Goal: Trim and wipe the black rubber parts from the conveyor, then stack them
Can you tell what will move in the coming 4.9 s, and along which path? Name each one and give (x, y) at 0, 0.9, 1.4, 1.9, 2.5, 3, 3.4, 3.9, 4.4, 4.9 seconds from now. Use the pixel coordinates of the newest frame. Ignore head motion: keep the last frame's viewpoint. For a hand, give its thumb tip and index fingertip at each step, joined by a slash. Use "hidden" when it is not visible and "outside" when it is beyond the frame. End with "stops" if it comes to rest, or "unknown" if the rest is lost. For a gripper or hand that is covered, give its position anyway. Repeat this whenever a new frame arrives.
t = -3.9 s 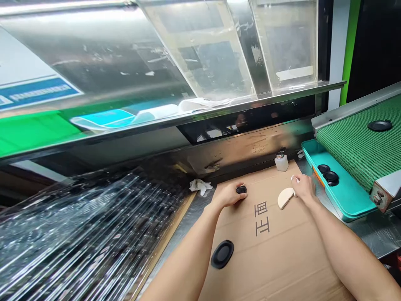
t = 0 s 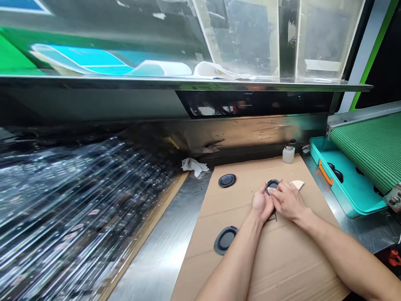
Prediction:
black round rubber part: (273, 186) (267, 185) (278, 192) (275, 194) (274, 191) (264, 189) (264, 185) (271, 187) (272, 187) (271, 211)
cream half-round sponge: (298, 185) (298, 185) (298, 185) (298, 185) (298, 185) (298, 185) (282, 175) (271, 191) (277, 184) (284, 180)
small white cloth: (271, 191) (300, 175) (281, 185) (275, 185) (278, 188) (299, 183) (313, 180) stops
left hand: (268, 183)/(277, 178) (257, 181)/(272, 180) (271, 181)/(282, 185) (266, 180)/(279, 188) (263, 179)/(276, 188) (257, 185)/(271, 181) (256, 182)/(267, 179) (264, 182)/(272, 179) (264, 184)/(271, 180) (285, 217)/(262, 191)
right hand: (277, 191)/(273, 188) (302, 176)/(302, 176) (281, 186)/(277, 184) (276, 188)/(272, 187) (275, 193)/(272, 195) (298, 185)/(292, 177) (285, 182)/(283, 174) (279, 189)/(275, 187) (282, 187)/(279, 185) (288, 183)/(287, 179)

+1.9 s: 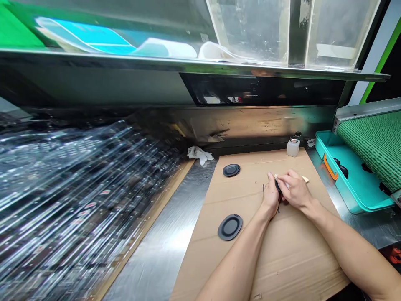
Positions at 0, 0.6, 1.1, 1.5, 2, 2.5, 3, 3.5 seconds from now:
black round rubber part: (278, 186) (277, 183) (267, 181) (266, 177) (274, 179) (274, 180) (273, 203) (261, 219)
cream half-round sponge: (305, 179) (305, 179) (305, 179) (280, 171) (269, 186) (280, 178) (292, 176) (293, 181)
small white cloth: (278, 177) (281, 181) (302, 178) (316, 175) stops
left hand: (269, 172)/(282, 181) (267, 171)/(279, 181) (260, 176)/(274, 173) (259, 173)/(270, 171) (266, 174)/(275, 172) (267, 176)/(274, 172) (287, 210)/(266, 182) (271, 221)/(257, 206)
right hand: (279, 180)/(275, 179) (278, 186)/(274, 188) (301, 179)/(295, 170) (288, 176)/(286, 167) (282, 182)/(278, 179) (284, 180)/(282, 178) (290, 177)/(290, 173) (291, 176)/(290, 172)

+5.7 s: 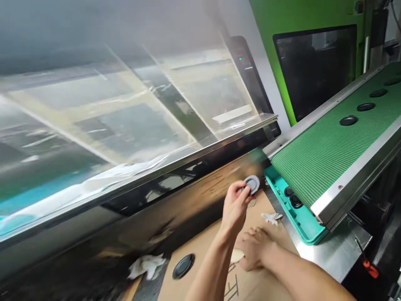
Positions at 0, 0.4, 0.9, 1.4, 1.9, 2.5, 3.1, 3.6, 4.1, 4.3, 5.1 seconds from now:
black round rubber part: (251, 185) (221, 256) (226, 250) (230, 245) (231, 244) (233, 243) (215, 256) (228, 254) (228, 251) (239, 252) (225, 250)
cream half-round sponge: hidden (204, 259) (184, 278) (199, 258) (183, 286) (202, 254) (204, 283) stops
small white cloth: (272, 217) (272, 217) (272, 217) (272, 217) (272, 217) (272, 217) (262, 215) (233, 245) (240, 185) (243, 183) (234, 181)
left hand: (253, 186)/(246, 184) (224, 247)/(225, 241) (220, 245)/(226, 233) (223, 242)/(228, 232) (223, 242)/(230, 234) (226, 241)/(232, 234) (205, 250)/(219, 244) (216, 243)/(234, 244) (214, 241)/(233, 234) (223, 238)/(244, 233) (207, 244)/(226, 236)

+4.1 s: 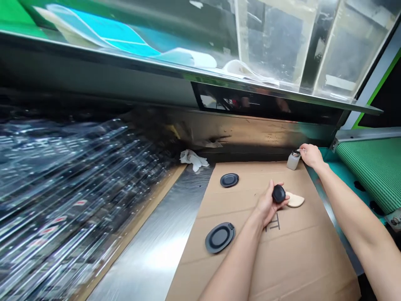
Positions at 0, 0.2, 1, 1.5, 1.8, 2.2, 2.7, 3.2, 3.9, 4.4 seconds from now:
black round rubber part: (279, 194) (290, 200) (279, 191) (283, 194) (285, 199) (286, 200) (289, 203) (290, 204) (287, 201) (279, 191)
small white cloth: (299, 150) (299, 150) (301, 145) (296, 190) (292, 194) (292, 195) (296, 194) (296, 196) (296, 195) (310, 186)
left hand: (273, 180)/(283, 184) (284, 182)/(295, 188) (269, 178)/(280, 182) (279, 182)/(290, 190) (283, 184)/(292, 197) (284, 186)/(291, 201) (289, 190)/(293, 205) (290, 190)/(293, 208) (283, 188)/(291, 199) (273, 188)/(284, 188)
right hand: (302, 151)/(300, 151) (302, 151)/(299, 151) (302, 145)/(299, 145) (289, 189)/(287, 190) (289, 191)/(288, 193) (289, 193)/(289, 197) (293, 195)/(291, 197) (294, 196)/(294, 199) (294, 193)/(292, 195) (305, 185)/(306, 185)

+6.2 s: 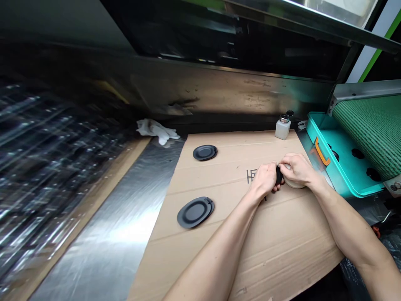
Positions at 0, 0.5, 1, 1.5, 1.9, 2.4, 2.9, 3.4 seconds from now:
black round rubber part: (278, 175) (277, 172) (275, 170) (263, 163) (265, 161) (271, 160) (267, 162) (259, 161)
cream half-round sponge: (294, 183) (294, 183) (294, 183) (294, 183) (284, 154) (268, 167) (271, 166) (284, 168)
left hand: (277, 160)/(283, 176) (275, 160)/(282, 175) (269, 156)/(280, 168) (254, 153)/(270, 158) (256, 152)/(270, 154) (263, 155)/(275, 152) (262, 156)/(273, 154) (251, 155)/(263, 150)
right hand: (282, 164)/(281, 170) (280, 164)/(282, 171) (285, 162)/(285, 168) (289, 165)/(294, 160) (283, 162)/(285, 156) (270, 167)/(269, 162) (273, 171)/(271, 167) (287, 157)/(288, 160)

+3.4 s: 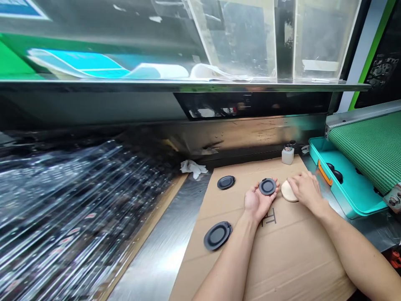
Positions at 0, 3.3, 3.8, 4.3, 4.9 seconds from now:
black round rubber part: (268, 186) (223, 226) (219, 229) (217, 235) hidden
left hand: (260, 182)/(270, 176) (229, 235)/(234, 214) (222, 243)/(233, 218) (227, 241)/(235, 214) (398, 135)/(383, 129)

